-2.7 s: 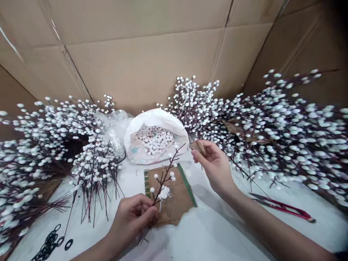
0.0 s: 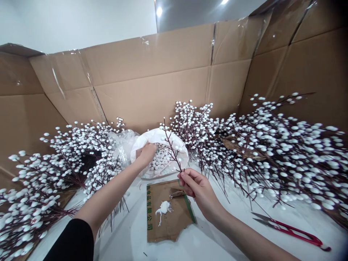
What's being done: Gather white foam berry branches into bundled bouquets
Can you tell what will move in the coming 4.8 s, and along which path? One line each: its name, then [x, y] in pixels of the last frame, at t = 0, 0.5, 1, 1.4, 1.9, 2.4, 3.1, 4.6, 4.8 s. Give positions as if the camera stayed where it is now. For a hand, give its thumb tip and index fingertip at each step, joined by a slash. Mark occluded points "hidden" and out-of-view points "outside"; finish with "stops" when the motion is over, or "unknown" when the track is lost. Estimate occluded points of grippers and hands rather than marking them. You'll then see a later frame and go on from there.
brown branch with white foam berries: [176, 159] [173, 161] [167, 166] [161, 177] [158, 181] [157, 183] [156, 188] stops
white foam berry: hidden [154, 156] [153, 186] [156, 193] [156, 194] [159, 198] [159, 200] stops
right hand: [183, 171]/[184, 181] [179, 174]/[183, 185] [175, 179]/[178, 192] [170, 187]/[169, 203] [167, 193]/[173, 208] [164, 195]/[168, 212] [163, 198]/[170, 215] stops

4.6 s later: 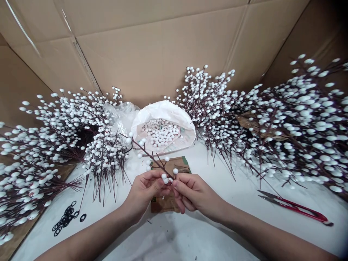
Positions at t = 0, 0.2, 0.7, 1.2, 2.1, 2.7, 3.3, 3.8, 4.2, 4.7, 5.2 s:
brown branch with white foam berries: [163, 167] [162, 168] [162, 169] [161, 170] [159, 176] [175, 194] [188, 177] [187, 172] [188, 172] [186, 175] [181, 179]
white foam berry: [166, 181] [166, 181] [167, 181] [166, 181] [167, 182] [172, 213] [195, 190] [201, 184] [201, 183] hidden hidden
white foam berry: hidden hidden hidden hidden hidden hidden hidden hidden [154, 144] [160, 174] [165, 179]
left hand: [166, 178]/[167, 178] [166, 179]/[167, 178] [167, 181]/[165, 179] [166, 183]/[165, 181] [166, 179]/[169, 181] [179, 223]/[179, 239] [155, 164]/[161, 167] [156, 145]/[157, 146] [154, 148]/[158, 146] [161, 175]/[162, 170] [163, 180]/[167, 176]
right hand: [171, 179]/[179, 196] [171, 179]/[179, 197] [171, 180]/[178, 198] [170, 184]/[178, 199] [167, 190]/[174, 203] [175, 199]/[160, 191] [184, 175]/[184, 173] [183, 167]/[184, 172] [182, 167]/[181, 172] [176, 174]/[181, 178] [173, 179]/[182, 185]

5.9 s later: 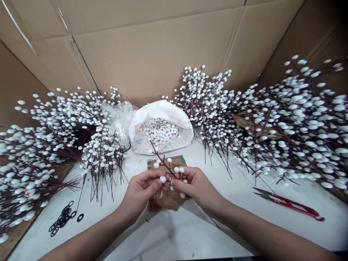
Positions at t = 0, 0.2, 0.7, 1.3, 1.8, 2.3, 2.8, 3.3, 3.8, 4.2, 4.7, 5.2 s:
brown branch with white foam berries: [177, 178] [178, 178] [176, 174] [176, 174] [180, 174] stops
white foam berry: [163, 179] [163, 179] [153, 173] [161, 180] [165, 182] [162, 178] [166, 179] [159, 174] [167, 179] [166, 179] [167, 180] [160, 175]
left hand: [163, 179]/[165, 176] [162, 179]/[165, 176] [153, 173]/[156, 172] [159, 180]/[166, 179] [162, 182]/[169, 180] [161, 178]/[165, 176] [161, 187]/[169, 182] [158, 173]/[161, 171] [159, 183]/[167, 179] [159, 184]/[168, 180] [160, 184]/[168, 180] [158, 174]/[162, 172]
right hand: [169, 180]/[179, 186] [170, 178]/[178, 186] [175, 178]/[183, 181] [174, 177]/[183, 180] [176, 177]/[184, 181] [174, 173]/[179, 177] [174, 175]/[181, 178] [174, 174]/[181, 178] [175, 175]/[179, 179] [174, 175]/[182, 179] [174, 174]/[178, 178] [174, 173]/[179, 177]

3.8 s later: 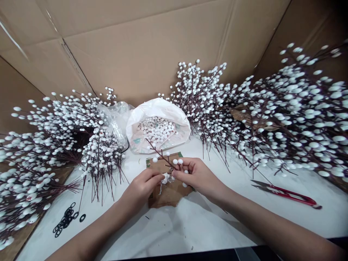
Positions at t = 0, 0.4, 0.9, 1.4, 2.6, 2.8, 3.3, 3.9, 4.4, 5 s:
brown branch with white foam berries: [177, 170] [177, 170] [177, 170] [177, 169] [172, 175] [172, 176] stops
white foam berry: [165, 177] [164, 177] [164, 177] [157, 173] [159, 177] stops
left hand: [157, 181]/[165, 176] [158, 182]/[166, 178] [158, 182]/[166, 177] [155, 173]/[159, 170] [158, 176]/[160, 175] [159, 175]/[159, 176] [157, 174]/[159, 176] [158, 175]/[159, 176] [160, 176]/[160, 177] [160, 176]/[159, 178]
right hand: [171, 172]/[176, 176] [170, 172]/[178, 176] [170, 171]/[174, 176] [170, 170]/[175, 174] [165, 177]/[171, 181] [166, 178]/[174, 182] [168, 178]/[174, 182] stops

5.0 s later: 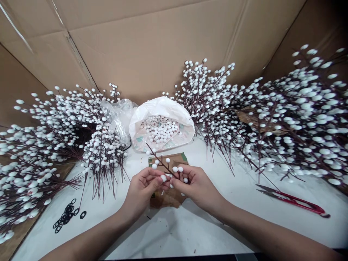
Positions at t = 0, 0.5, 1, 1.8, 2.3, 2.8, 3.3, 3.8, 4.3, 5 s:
white foam berry: [163, 178] [164, 178] [164, 178] [164, 178] [164, 178] [164, 178] [163, 178] [164, 180] [164, 180] [173, 177]
left hand: [165, 176]/[163, 178] [166, 176]/[163, 178] [165, 177]/[163, 178] [165, 176]/[165, 177] [166, 176]/[164, 176] [165, 176]/[164, 177] [164, 176]/[162, 176] [164, 178]/[163, 178] [165, 178]/[163, 179] [161, 167]/[166, 170]
right hand: [171, 178]/[181, 185] [170, 177]/[178, 185] [170, 179]/[181, 186] [169, 177]/[179, 184] [169, 177]/[177, 183] [169, 177]/[177, 183] [169, 180]/[178, 186] [168, 181]/[177, 188] [167, 179]/[178, 188] [175, 168]/[179, 175]

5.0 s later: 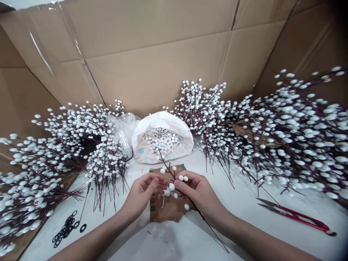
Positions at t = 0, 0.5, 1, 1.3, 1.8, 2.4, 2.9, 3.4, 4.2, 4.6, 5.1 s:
brown branch with white foam berries: [182, 187] [186, 188] [188, 186] [188, 188] [185, 186] [186, 186] [181, 191] [178, 194] [177, 195] stops
white foam berry: [172, 187] [176, 188] [180, 186] [179, 187] [176, 187] [177, 186] [173, 193] [170, 198] [169, 200] stops
right hand: [174, 179]/[178, 185] [177, 179]/[183, 185] [182, 178]/[187, 185] [180, 178]/[185, 185] [177, 178]/[183, 183] [177, 178]/[183, 183] [174, 184]/[182, 189] [169, 189]/[179, 194] [169, 191]/[178, 196] [170, 193]/[177, 198] [170, 194]/[176, 198]

